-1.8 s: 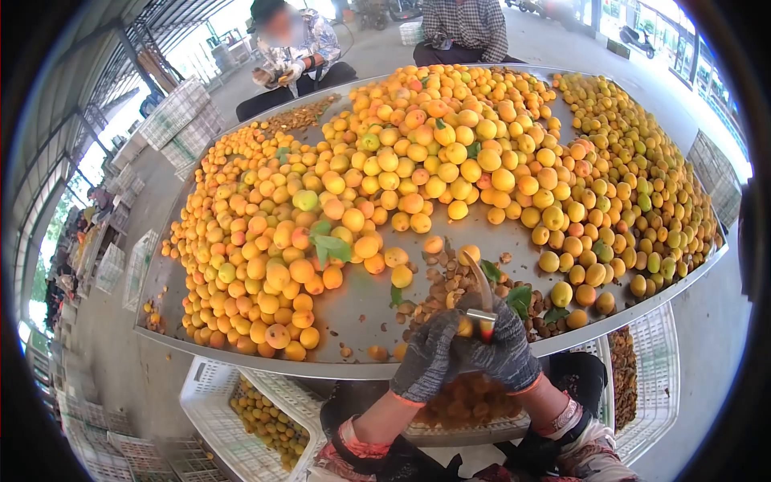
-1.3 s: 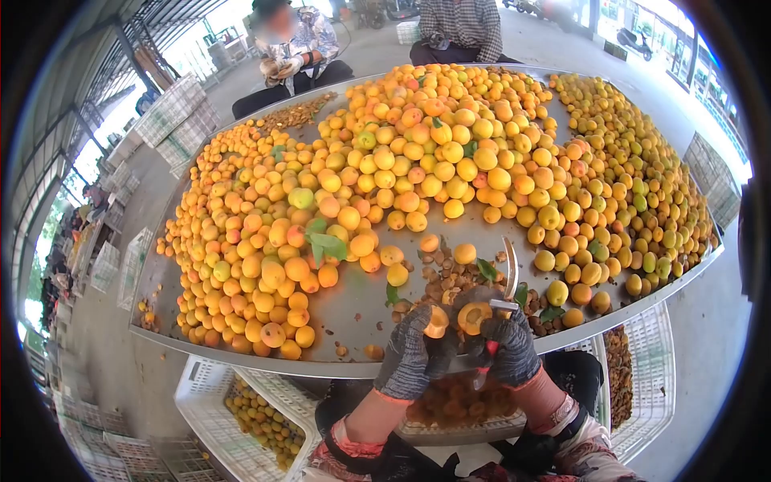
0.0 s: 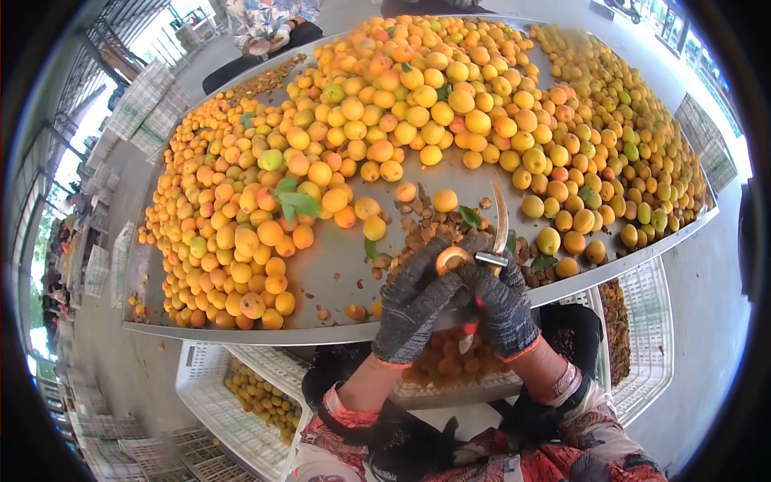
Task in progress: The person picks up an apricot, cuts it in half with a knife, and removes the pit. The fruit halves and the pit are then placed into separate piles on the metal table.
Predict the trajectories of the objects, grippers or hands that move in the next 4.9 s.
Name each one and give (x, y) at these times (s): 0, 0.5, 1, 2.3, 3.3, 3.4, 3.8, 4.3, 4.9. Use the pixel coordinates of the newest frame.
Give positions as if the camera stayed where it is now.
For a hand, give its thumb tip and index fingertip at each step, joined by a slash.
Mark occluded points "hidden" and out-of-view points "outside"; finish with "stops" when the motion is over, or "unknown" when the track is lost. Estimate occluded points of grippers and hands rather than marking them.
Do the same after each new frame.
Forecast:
curved knife with red handle: (493, 255) (539, 221) (535, 214) (498, 207) (465, 250) (462, 252) (460, 256) (452, 261) (441, 271)
yellow-orange apricot: (452, 260) (422, 269) (429, 278) (422, 269) hidden hidden hidden hidden hidden
blushed orange apricot: hidden hidden hidden hidden hidden hidden (329, 265) (397, 249) (410, 255)
left hand: (452, 282)/(440, 245) (409, 262)/(423, 246) (409, 260)/(433, 251) (414, 247)/(422, 248) (357, 271)/(335, 255) (305, 271)/(277, 260) (336, 273)/(316, 254) (394, 262)/(392, 232) (405, 267)/(405, 240)
right hand: (471, 270)/(464, 263) (515, 223)/(505, 201) (499, 207)/(505, 190) (448, 225)/(446, 202) (457, 272)/(454, 251) (460, 273)/(457, 250) (460, 278)/(457, 250) (452, 287)/(450, 256) (445, 296)/(441, 272)

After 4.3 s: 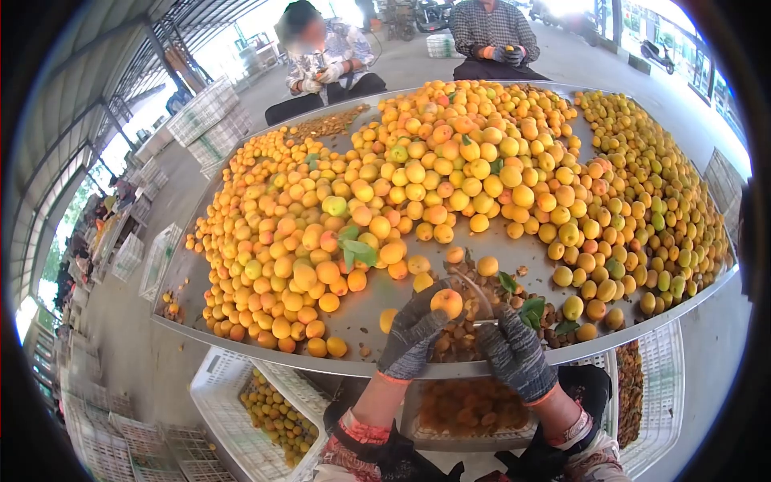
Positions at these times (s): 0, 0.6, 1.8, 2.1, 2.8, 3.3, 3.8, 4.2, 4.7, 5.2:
curved knife with red handle: (489, 318) (480, 325) (481, 329) (484, 322) (489, 325) (481, 330) (478, 327) (469, 323) (472, 325) (475, 325)
blushed orange apricot: (446, 304) (456, 310) (451, 310) (463, 311) (456, 309) stops
left hand: (442, 314)/(442, 289) (451, 319)/(453, 297) (454, 326)/(444, 290) (463, 326)/(455, 299) (459, 326)/(454, 293) (451, 321)/(446, 295) (456, 328)/(450, 301) (452, 315)/(452, 303) (455, 317)/(457, 301) (462, 321)/(461, 300)
right hand: (487, 339)/(488, 314) (479, 346)/(480, 326) (480, 359)/(471, 343) (477, 344)/(477, 325) (486, 354)/(484, 329) (481, 360)/(474, 341) (476, 354)/(476, 336) (466, 348)/(466, 331) (470, 352)/(465, 332) (471, 348)/(468, 325)

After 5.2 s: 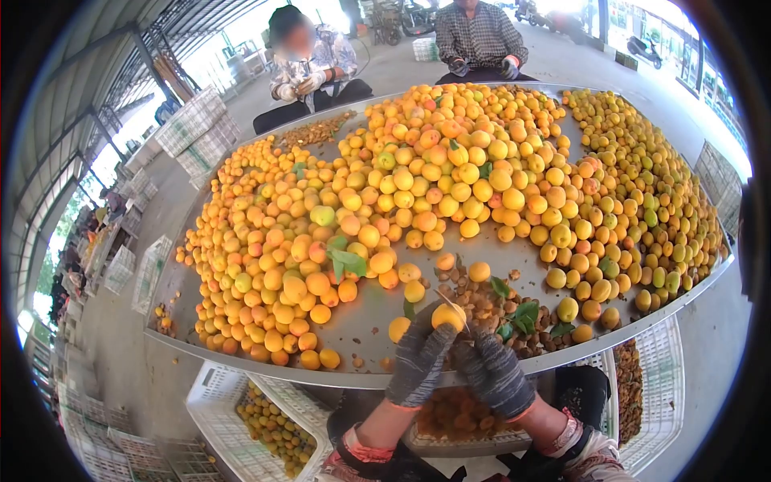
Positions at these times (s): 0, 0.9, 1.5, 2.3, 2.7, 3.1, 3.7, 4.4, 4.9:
curved knife with red handle: (469, 334) (472, 336) (459, 331) (485, 331) (497, 337) (529, 344) (532, 277) (524, 269) (512, 267)
blushed orange apricot: (448, 318) (451, 325) (447, 324) (469, 336) (431, 318) (443, 321) (455, 333) stops
left hand: (454, 331)/(453, 310) (455, 335)/(452, 314) (454, 332)/(451, 325) (452, 334)/(459, 324) (417, 315)/(431, 309) (426, 306)/(445, 301) (450, 325)/(450, 310) (449, 319)/(450, 311) (443, 304)/(453, 309)
right hand: (465, 357)/(461, 333) (469, 363)/(462, 338) (463, 359)/(452, 346) (458, 360)/(469, 318) (472, 364)/(478, 330) (509, 359)/(506, 339) (516, 280)/(512, 263) (510, 268)/(506, 257) (508, 261)/(504, 261)

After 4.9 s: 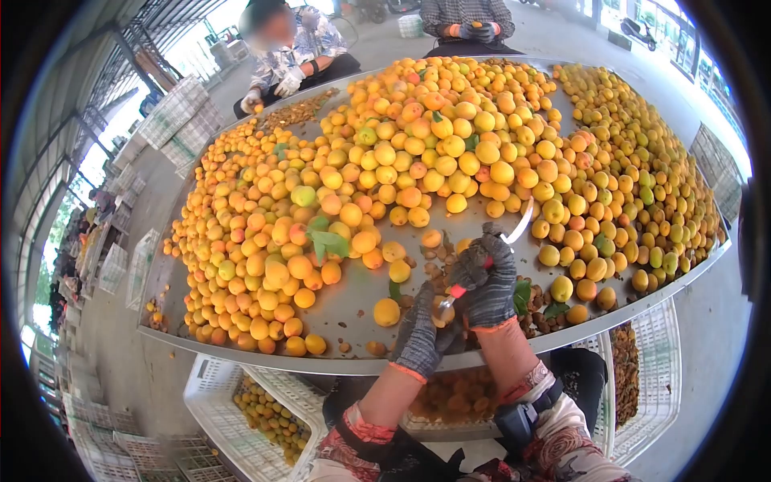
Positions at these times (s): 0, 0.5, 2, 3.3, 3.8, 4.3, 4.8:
curved knife with red handle: (501, 245) (447, 319) (484, 288) (488, 280) (466, 311) (464, 314) (456, 306)
blushed orange apricot: (442, 311) (426, 303) hidden hidden hidden hidden hidden
blushed orange apricot: hidden hidden hidden (409, 277) (429, 291) (435, 298) (439, 292)
left hand: (428, 285)/(440, 289) (414, 280)/(443, 289) (314, 321)/(289, 310) (401, 292)/(404, 262) (427, 298)/(427, 276) (436, 309)/(435, 287) (432, 298)/(441, 285)
right hand: (496, 238)/(492, 238) (449, 331)/(437, 304) (474, 305)/(475, 280) (487, 298)/(486, 270) (466, 330)/(466, 301) (462, 335)/(460, 305) (456, 332)/(454, 313)

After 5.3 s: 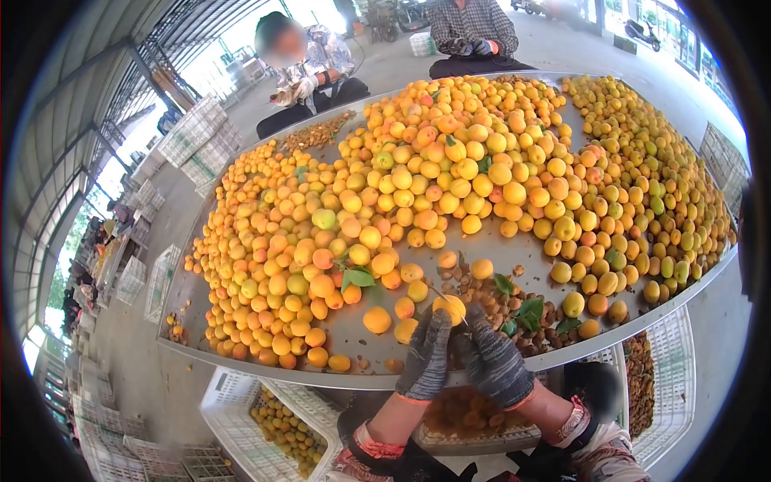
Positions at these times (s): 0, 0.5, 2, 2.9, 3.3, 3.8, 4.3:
curved knife with red handle: (465, 324) (470, 323) (484, 323) (487, 385) (488, 360) (563, 268) (527, 269)
blushed orange apricot: (448, 311) (452, 311) (472, 332) (431, 311) (436, 313) (465, 326) (462, 326)
left hand: (443, 323)/(445, 313) (450, 318)/(447, 300) (454, 325)/(462, 317) (421, 308)/(435, 300) (423, 308)/(441, 300) (478, 332)/(475, 314) (447, 303)/(462, 309)
right hand: (464, 350)/(461, 327) (473, 346)/(464, 327) (465, 348)/(473, 310) (494, 400)/(478, 379) (488, 383)/(480, 365) (536, 268)/(533, 258) (505, 266)/(505, 258)

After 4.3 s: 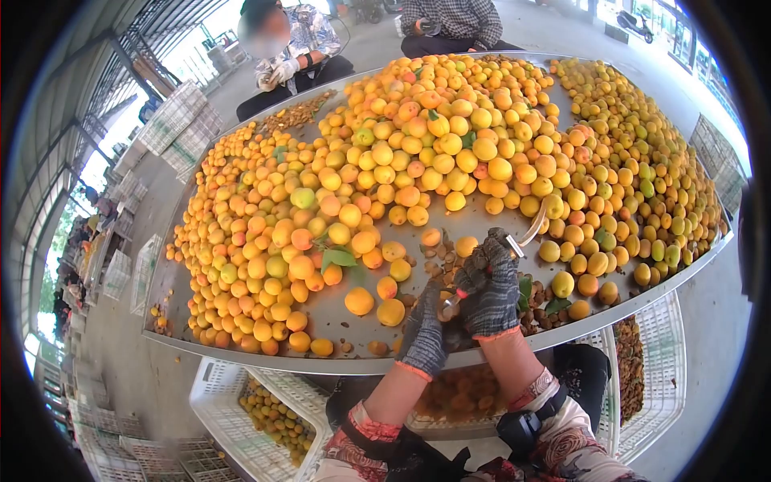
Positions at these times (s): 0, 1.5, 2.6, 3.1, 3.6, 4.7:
curved knife with red handle: (516, 246) (475, 296) (480, 272) (483, 274) (471, 292) (476, 284)
orange apricot with brown spot: hidden hidden (418, 294) (414, 289) (432, 286) (443, 308)
left hand: (431, 283)/(447, 288) (446, 306)/(447, 300) (423, 312)/(407, 278) (412, 295)/(418, 275) (423, 295)/(446, 290) (441, 306)/(444, 291)
right hand: (492, 243)/(492, 235) (468, 317)/(468, 287) (484, 292)/(480, 265) (488, 295)/(482, 264) (476, 318)/(470, 288) (475, 312)/(471, 293)

